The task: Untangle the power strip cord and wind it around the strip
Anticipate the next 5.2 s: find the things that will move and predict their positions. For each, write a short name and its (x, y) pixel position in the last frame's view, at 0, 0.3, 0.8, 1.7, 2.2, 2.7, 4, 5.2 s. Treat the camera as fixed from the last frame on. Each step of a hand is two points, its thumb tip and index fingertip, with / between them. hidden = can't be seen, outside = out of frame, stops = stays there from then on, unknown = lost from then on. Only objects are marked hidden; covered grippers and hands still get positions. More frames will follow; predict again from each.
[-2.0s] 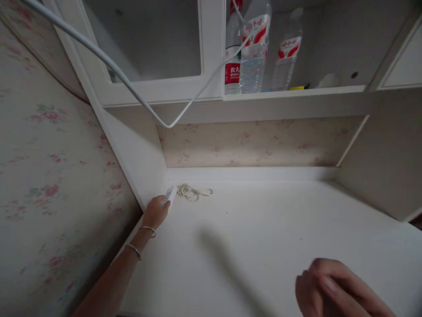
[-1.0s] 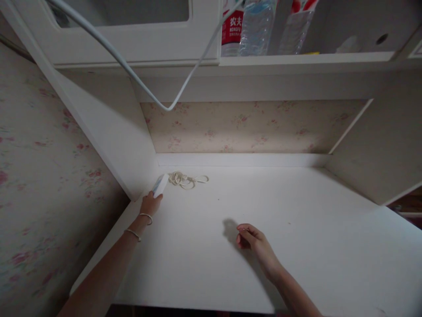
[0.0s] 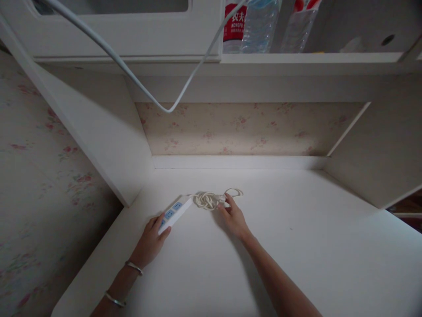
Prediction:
white power strip with blue sockets: (173, 214) (173, 212) (181, 210) (181, 210) (181, 210) (181, 210) (188, 211) (177, 200)
white power cord with plug: (209, 201) (209, 202) (220, 209) (220, 206) (219, 208) (219, 208) (219, 209) (214, 199)
left hand: (167, 226)/(165, 213) (184, 218)/(185, 209) (212, 209)/(215, 205) (219, 215)/(219, 214) (219, 218)/(219, 219) (220, 216)/(218, 220) (207, 215)/(206, 202) (177, 199)/(168, 193)
right hand: (220, 206)/(223, 194) (223, 204)/(220, 196) (230, 217)/(225, 206) (228, 222)/(221, 214) (228, 224)/(222, 216) (229, 223)/(223, 222) (231, 212)/(232, 201) (254, 209)/(251, 202)

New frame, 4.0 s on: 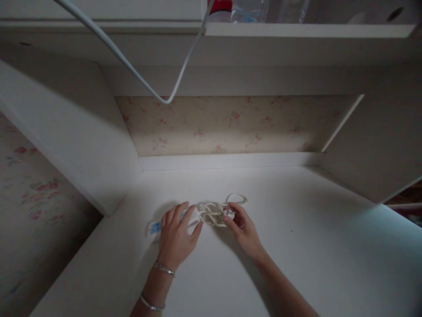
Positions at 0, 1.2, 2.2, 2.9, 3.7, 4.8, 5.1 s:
white power strip with blue sockets: (171, 223) (160, 208) (161, 219) stops
white power cord with plug: (213, 214) (208, 203) (217, 221) (212, 221) (212, 232) (210, 216) (213, 220)
left hand: (199, 222)/(197, 208) (163, 205)/(153, 199) (216, 239)/(222, 223) (208, 223)/(211, 216) (210, 219)/(212, 222) (195, 216)/(199, 213) (209, 223)/(208, 217)
right hand: (226, 217)/(227, 205) (251, 212)/(248, 204) (243, 209)/(244, 201) (228, 219)/(222, 214) (224, 222)/(212, 217) (231, 214)/(224, 222) (238, 208)/(230, 215)

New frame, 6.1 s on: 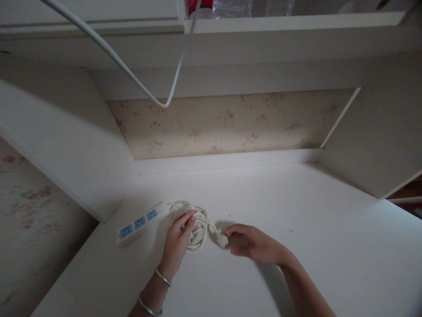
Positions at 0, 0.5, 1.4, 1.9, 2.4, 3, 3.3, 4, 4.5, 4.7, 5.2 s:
white power cord with plug: (197, 229) (196, 231) (204, 242) (205, 244) (207, 247) (219, 224) (218, 232) (212, 231) (213, 220) (211, 218) (202, 219)
left hand: (196, 219)/(198, 212) (194, 218)/(197, 215) (210, 236)/(211, 225) (210, 237)/(214, 242) (212, 233)/(215, 240) (191, 228)/(193, 229) (209, 245)/(210, 242) (207, 245)/(199, 242) (222, 267)/(219, 250) (213, 251)/(214, 251) (215, 240)/(210, 237)
right hand: (231, 251)/(225, 236) (235, 220)/(227, 213) (220, 245)/(215, 229) (214, 248)/(210, 238) (221, 250)/(221, 242) (239, 206)/(234, 209) (230, 211)/(229, 212) (227, 240)/(229, 240) (228, 216)/(229, 221) (228, 215)/(227, 219) (222, 221)/(220, 215)

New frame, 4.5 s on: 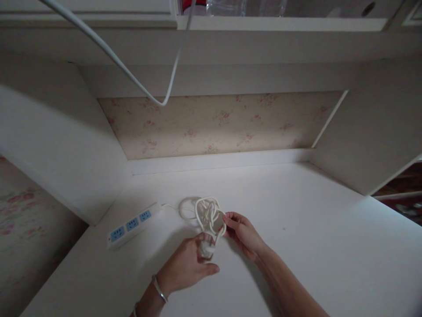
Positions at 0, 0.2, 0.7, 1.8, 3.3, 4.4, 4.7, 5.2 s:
white power cord with plug: (208, 219) (206, 218) (197, 218) (193, 226) (194, 223) (194, 234) stops
left hand: (217, 266)/(214, 249) (208, 251)/(209, 251) (210, 239)/(205, 237) (199, 232)/(193, 233) (199, 230)/(201, 226) (186, 219)/(190, 218) (190, 222)/(194, 214) (184, 216)/(187, 221)
right hand: (223, 215)/(224, 220) (223, 214)/(222, 218) (217, 220)/(215, 214) (209, 238)/(211, 225) (216, 222)/(212, 229) (214, 287)/(207, 292) (206, 258)/(211, 276) (218, 268)/(211, 280)

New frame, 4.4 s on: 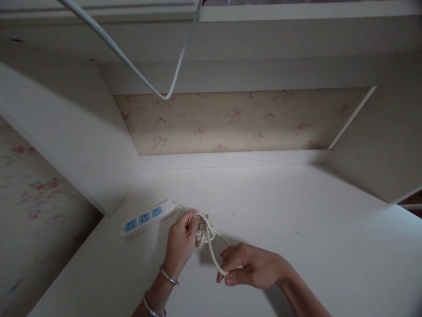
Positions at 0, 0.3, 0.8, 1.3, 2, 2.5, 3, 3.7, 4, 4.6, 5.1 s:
white power cord with plug: (205, 231) (206, 228) (206, 229) (208, 222) (211, 224) (212, 223) (208, 225) (208, 227) stops
left hand: (197, 216)/(199, 215) (201, 219)/(204, 211) (195, 212)/(197, 218) (215, 236)/(219, 243) (213, 226)/(213, 221) (213, 229)/(217, 222) (209, 224)/(210, 226) (210, 228)/(215, 222) (215, 232)/(218, 237) (210, 228)/(217, 230) (211, 231)/(209, 235)
right hand: (226, 286)/(218, 289) (218, 256)/(222, 274) (230, 267)/(222, 278) (259, 201)/(251, 201) (267, 201)/(261, 204) (254, 206)/(246, 209) (237, 212)/(237, 211) (235, 218)/(236, 207) (221, 232)/(218, 223) (260, 203)/(258, 200) (253, 205)/(251, 202)

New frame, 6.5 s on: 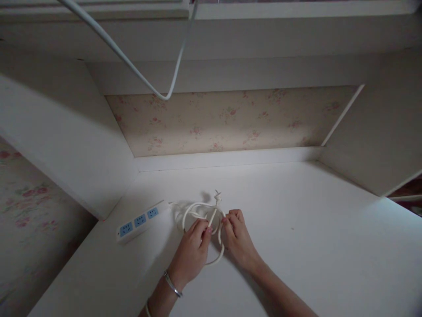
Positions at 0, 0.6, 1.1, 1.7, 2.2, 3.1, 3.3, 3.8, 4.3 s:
white power cord with plug: (205, 223) (215, 225) (215, 227) (224, 227) (225, 224) (216, 221) (216, 224) (209, 227) (209, 223)
left hand: (210, 228)/(214, 233) (219, 242)/(204, 256) (224, 245)/(223, 256) (232, 291)/(226, 305) (215, 249)/(223, 251) (218, 238)/(224, 231) (216, 237)/(217, 222) (210, 227)/(214, 235) (210, 222)/(214, 229)
right hand: (225, 217)/(221, 225) (241, 203)/(235, 207) (234, 208)/(232, 216) (244, 200)/(240, 212) (251, 198)/(247, 205) (232, 208)/(224, 210) (230, 211)/(225, 211) (220, 224)/(211, 229) (221, 225)/(212, 227)

